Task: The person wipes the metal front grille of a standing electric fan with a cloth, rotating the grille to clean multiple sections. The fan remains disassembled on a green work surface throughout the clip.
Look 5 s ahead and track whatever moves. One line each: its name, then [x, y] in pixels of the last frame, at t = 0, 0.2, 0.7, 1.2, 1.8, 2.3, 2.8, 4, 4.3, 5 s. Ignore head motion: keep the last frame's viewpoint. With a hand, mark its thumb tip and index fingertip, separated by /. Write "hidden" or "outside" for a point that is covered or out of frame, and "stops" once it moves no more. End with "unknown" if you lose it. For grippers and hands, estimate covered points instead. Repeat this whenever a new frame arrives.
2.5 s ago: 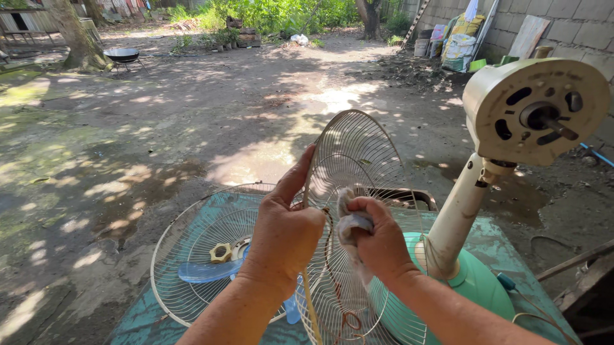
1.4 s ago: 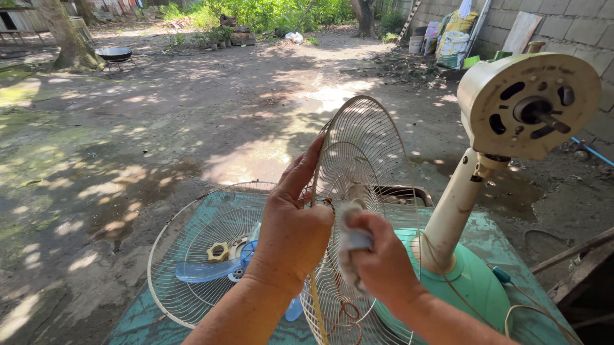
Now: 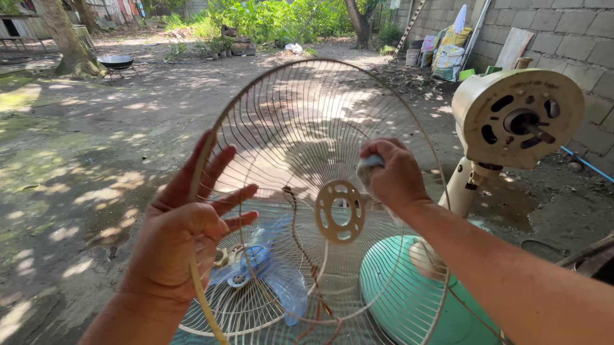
round wire fan grille with cream hub plate: [328, 209] [343, 208] [331, 226] [312, 217] [322, 201] [330, 189] [324, 187] [329, 254] [332, 242] [300, 227]
grayish-white cleaning cloth: [370, 174] [380, 139] [368, 163] [382, 246] [342, 292] [365, 284] [341, 274] [377, 156] [306, 139] [400, 222]
left hand: [215, 225]/[212, 135] [219, 224]/[216, 127] [230, 232]/[234, 147] [222, 227]/[204, 163] [246, 211]/[220, 148] [265, 207]/[241, 146] [260, 206]/[223, 157] [248, 233]/[262, 171] [269, 222]/[278, 162] [203, 218]/[204, 147]
right hand: [367, 165]/[367, 151] [379, 144]/[384, 120] [365, 160]/[364, 143] [399, 230]/[383, 221] [353, 308]/[352, 294] [362, 276]/[356, 265] [366, 302]/[332, 289] [379, 144]/[370, 133] [313, 151]/[304, 137] [419, 229]/[411, 211]

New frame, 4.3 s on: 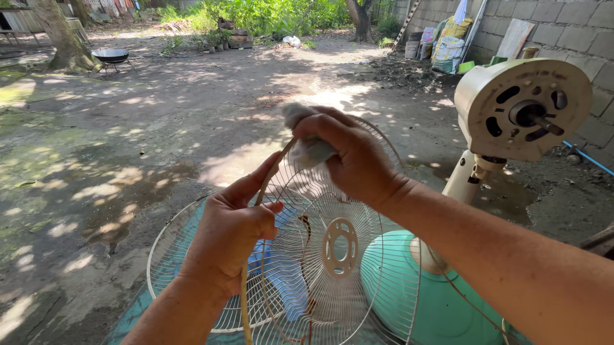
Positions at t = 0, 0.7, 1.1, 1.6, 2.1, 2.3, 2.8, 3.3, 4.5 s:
round wire fan grille with cream hub plate: [336, 244] [302, 228] [276, 197] [323, 207] [330, 221] [327, 226] [330, 239] [447, 213] outside
grayish-white cleaning cloth: [307, 137] [402, 220] [428, 289] [437, 295] stops
left hand: [270, 224]/[278, 162] [201, 221]/[202, 147] [171, 210]/[142, 155] [219, 217]/[200, 162] [219, 224]/[210, 166] [213, 219]/[210, 158] [206, 190]/[240, 118] [322, 129]/[400, 44] [384, 63]/[405, 50]
right hand: [315, 150]/[306, 136] [421, 227]/[413, 208] [433, 286]/[424, 262] [461, 308]/[447, 294] [455, 239]/[437, 243] [450, 248]/[427, 250] [457, 264]/[437, 261] [608, 302]/[556, 290] outside

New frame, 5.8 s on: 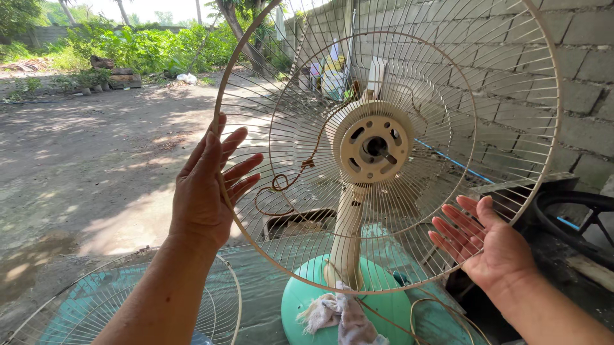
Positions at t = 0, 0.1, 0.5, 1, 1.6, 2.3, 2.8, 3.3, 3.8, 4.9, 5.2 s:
left hand: [211, 137]/[223, 119] [212, 136]/[224, 118] [215, 132]/[225, 115] [217, 135]/[228, 118] [220, 136]/[233, 121] [224, 138]/[237, 126] [218, 141]/[239, 134] [219, 133]/[230, 116] [245, 131]/[243, 99] [241, 122]/[239, 89] [241, 126]/[240, 91]
right hand: [488, 199]/[459, 202] [488, 198]/[460, 200] [485, 193]/[459, 196] [481, 189]/[456, 193] [482, 186]/[457, 190] [481, 186]/[457, 191] [481, 183]/[458, 187] [476, 186]/[452, 192] [469, 190]/[452, 198] [396, 161]/[400, 128] [401, 133]/[398, 159]

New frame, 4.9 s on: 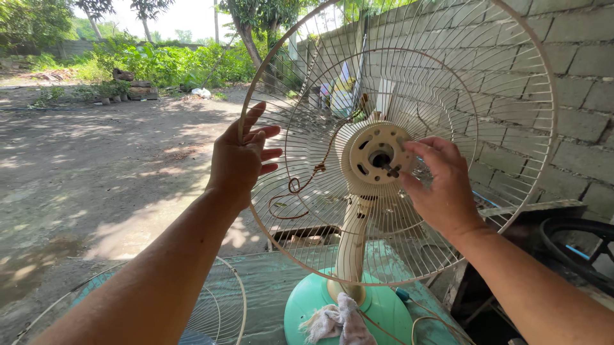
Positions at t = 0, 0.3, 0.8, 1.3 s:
right hand: [403, 177]/[407, 146] [408, 150]/[404, 175] [390, 168]/[378, 181] [391, 173]/[376, 184]

